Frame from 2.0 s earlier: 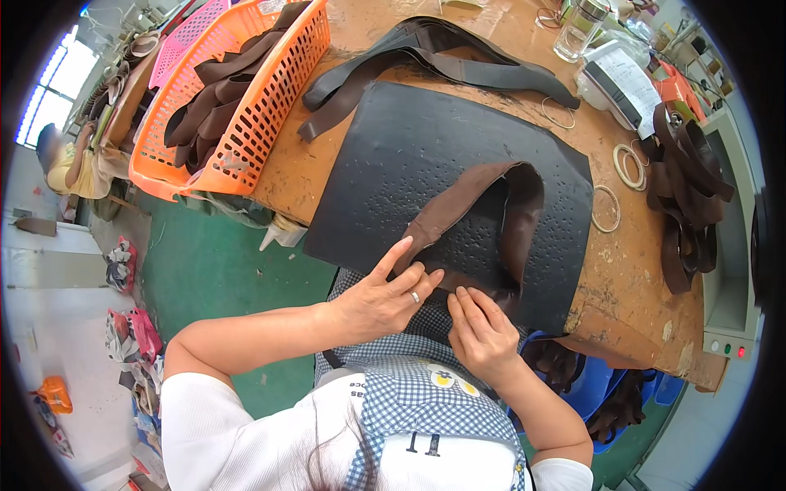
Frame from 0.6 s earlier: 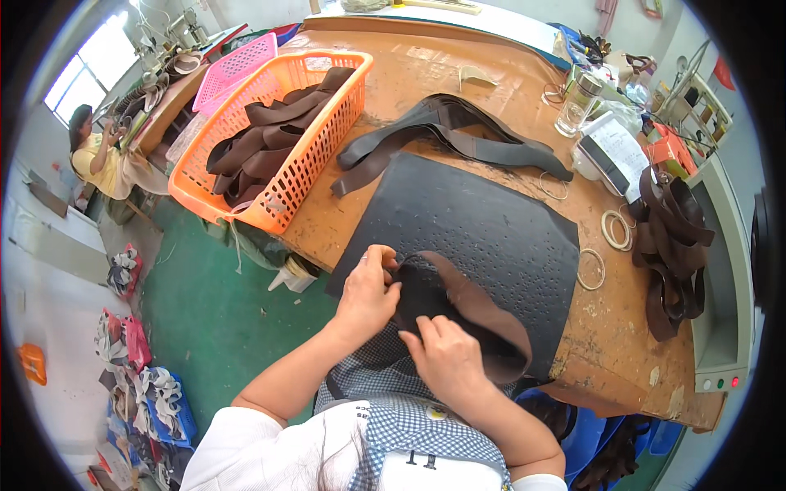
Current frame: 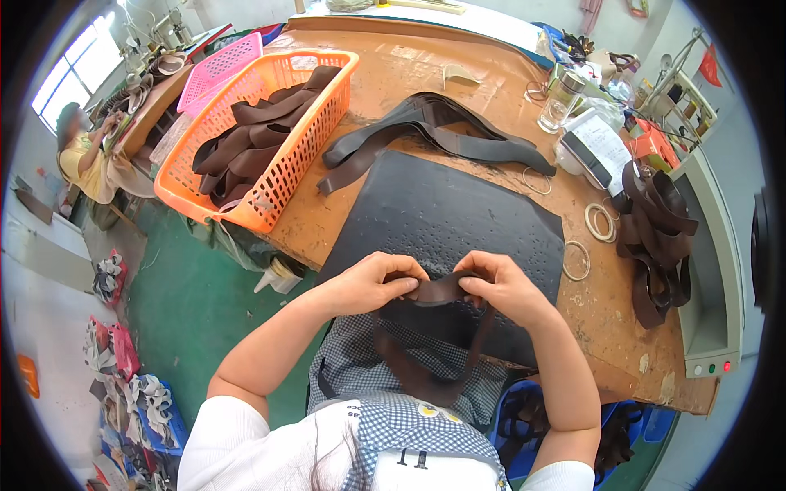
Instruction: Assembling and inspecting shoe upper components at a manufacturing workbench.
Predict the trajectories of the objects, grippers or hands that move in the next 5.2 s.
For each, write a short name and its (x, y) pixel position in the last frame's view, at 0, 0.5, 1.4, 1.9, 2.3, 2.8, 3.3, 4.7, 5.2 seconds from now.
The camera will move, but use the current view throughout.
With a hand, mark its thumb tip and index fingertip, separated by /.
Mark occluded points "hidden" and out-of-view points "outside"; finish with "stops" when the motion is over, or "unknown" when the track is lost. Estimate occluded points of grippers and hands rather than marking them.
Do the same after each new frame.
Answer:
brown leather loop: (437, 325) (436, 339) (445, 334) (446, 340) (444, 351) (444, 346) stops
left hand: (416, 287)/(424, 283) (432, 309)/(432, 309) (456, 306)/(458, 287) (451, 313)/(456, 296) (443, 333)/(444, 320) (437, 318)/(441, 303) (436, 323)/(446, 308) (425, 315)/(435, 305) (428, 317)/(434, 309)
right hand: (461, 286)/(454, 279) (446, 316)/(448, 305) (471, 305)/(466, 301) (472, 304)/(463, 306) (461, 320)/(458, 320) (473, 320)/(472, 316) (461, 324)/(460, 317) (458, 327)/(455, 322) (456, 327)/(453, 322)

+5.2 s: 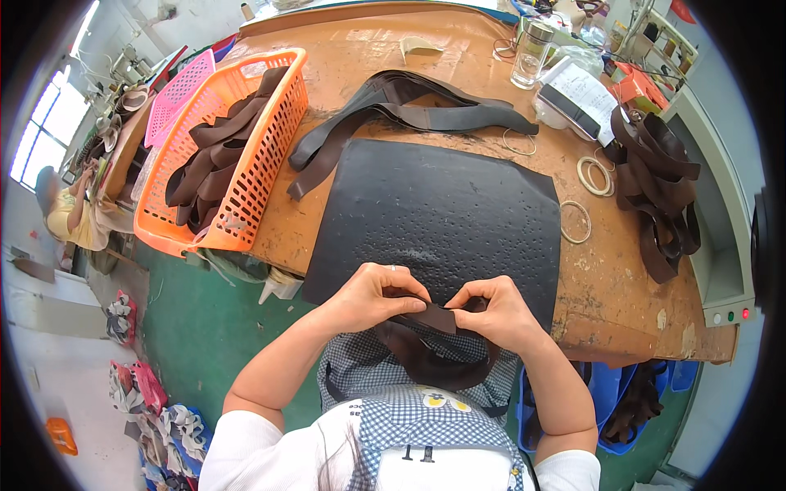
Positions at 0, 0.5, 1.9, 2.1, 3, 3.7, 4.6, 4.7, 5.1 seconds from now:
brown leather loop: (437, 340) (437, 340) (442, 342) (441, 343) (444, 344) (440, 310) (412, 225) (410, 221) (412, 230)
left hand: (420, 310)/(426, 300) (428, 313)/(432, 305) (431, 303)/(427, 307) (431, 303)/(425, 306) (428, 309)/(421, 302) (421, 271)/(422, 259) (413, 294)/(419, 263) (430, 311)/(436, 265) (429, 299)/(430, 290)
right hand: (452, 316)/(448, 311) (448, 315)/(446, 311) (445, 317)/(443, 318) (445, 317)/(443, 318) (437, 318)/(438, 318) (465, 281)/(467, 279) (446, 295)/(455, 280) (444, 297)/(451, 286) (444, 304)/(446, 289)

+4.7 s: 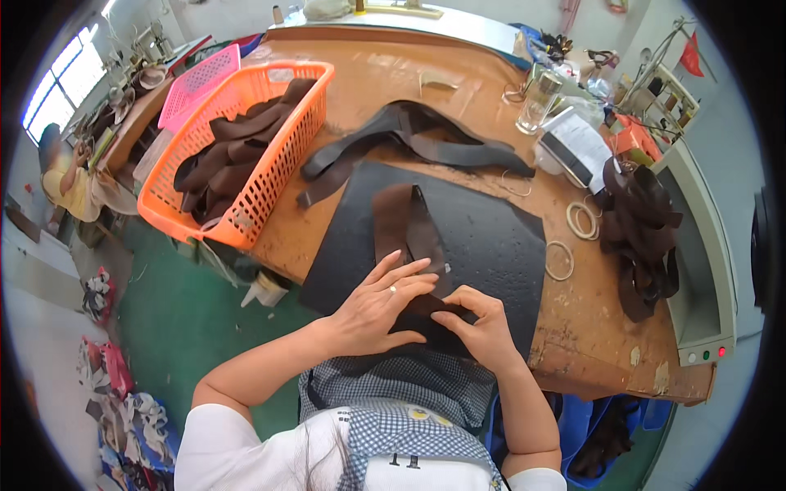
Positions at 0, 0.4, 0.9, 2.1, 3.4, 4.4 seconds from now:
brown leather loop: (411, 248) (412, 256) (412, 255) (415, 260) (424, 266) (432, 258)
left hand: (420, 332)/(432, 289) (420, 321)/(422, 312) (418, 325)/(422, 318) (417, 319)/(419, 317) (428, 299)/(435, 297) (424, 252)/(420, 246)
right hand: (434, 320)/(441, 311) (433, 327)/(437, 314) (431, 328)/(434, 317) (428, 323)/(425, 326) (453, 313)/(442, 328) (469, 312)/(461, 304)

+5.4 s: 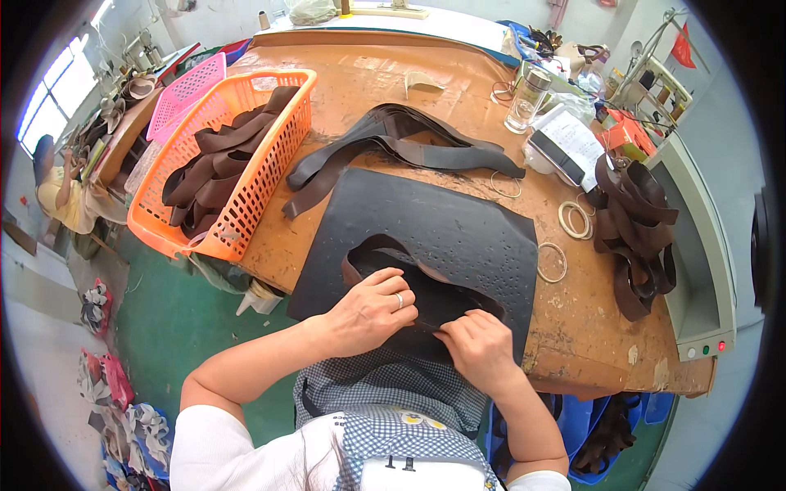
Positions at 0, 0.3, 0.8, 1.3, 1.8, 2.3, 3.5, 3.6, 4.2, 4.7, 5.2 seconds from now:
left hand: (406, 324)/(406, 316) (396, 322)/(396, 315) (384, 338)/(395, 326) (373, 349)/(378, 342) (394, 337)/(398, 338) (398, 335)/(400, 336) (401, 329)/(401, 329) (404, 327)/(402, 330) (397, 330)/(391, 327) (398, 321)/(396, 322) (396, 323)/(396, 330)
right hand: (442, 337)/(446, 331) (446, 335)/(449, 326) (424, 348)/(424, 331) (416, 346)/(417, 334) (413, 344)/(411, 333) (413, 345)/(410, 330) (412, 329)/(416, 328) (413, 327)/(418, 327) (411, 333)/(416, 329) (406, 329)/(407, 318) (412, 324)/(416, 307)

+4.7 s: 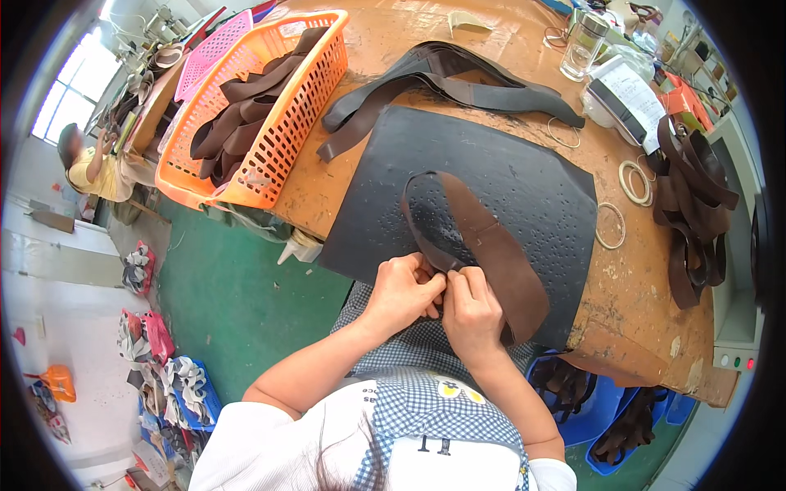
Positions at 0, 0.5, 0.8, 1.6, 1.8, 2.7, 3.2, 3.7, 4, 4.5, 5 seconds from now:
brown leather loop: (476, 252) (472, 251) (467, 249) (420, 248) (418, 252) (419, 257) (446, 263) (455, 268) (450, 270) (442, 270) (443, 267)
left hand: (440, 276)/(438, 277) (438, 279)/(438, 286) (416, 281)/(412, 265) (418, 292)/(423, 264) (419, 293)/(426, 262) (434, 274)/(432, 244) (426, 297)/(426, 261) (435, 289)/(435, 266) (419, 279)/(424, 263) (402, 275)/(409, 258) (401, 255)/(405, 238)
right hand: (448, 285)/(451, 273) (455, 281)/(461, 261) (455, 285)/(451, 274) (456, 289)/(445, 280) (457, 296)/(445, 288) (472, 304)/(465, 285) (456, 321)/(461, 289) (452, 319)/(466, 286) (447, 321)/(460, 287) (443, 324)/(439, 290) (455, 315)/(446, 286)

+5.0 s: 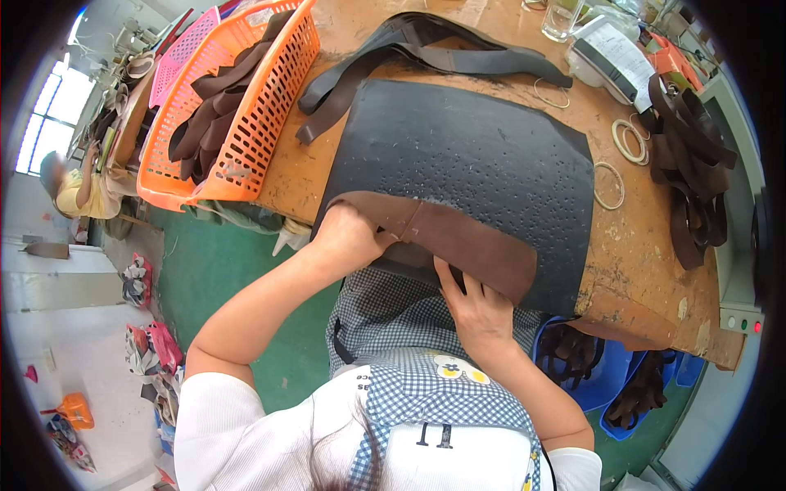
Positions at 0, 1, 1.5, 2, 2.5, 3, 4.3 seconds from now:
brown leather loop: (435, 239) (498, 211) hidden (702, 94) (702, 94) (702, 94) (614, 91)
dark leather strip: (432, 59) (432, 59) (432, 59) (410, 67) (439, 85) (438, 110) (404, 86)
left hand: (392, 232)/(395, 213) (402, 240)/(406, 233) (436, 237)/(451, 202) (404, 79)/(409, 61) (451, 92)/(448, 83) (442, 116)/(432, 95) (408, 67)/(392, 56)
right hand: (455, 289)/(443, 260) (502, 259)/(509, 251) (720, 114)/(720, 113) (530, 201)/(528, 192) (473, 245)/(470, 235) (465, 230)/(462, 222) (586, 126)/(595, 116)

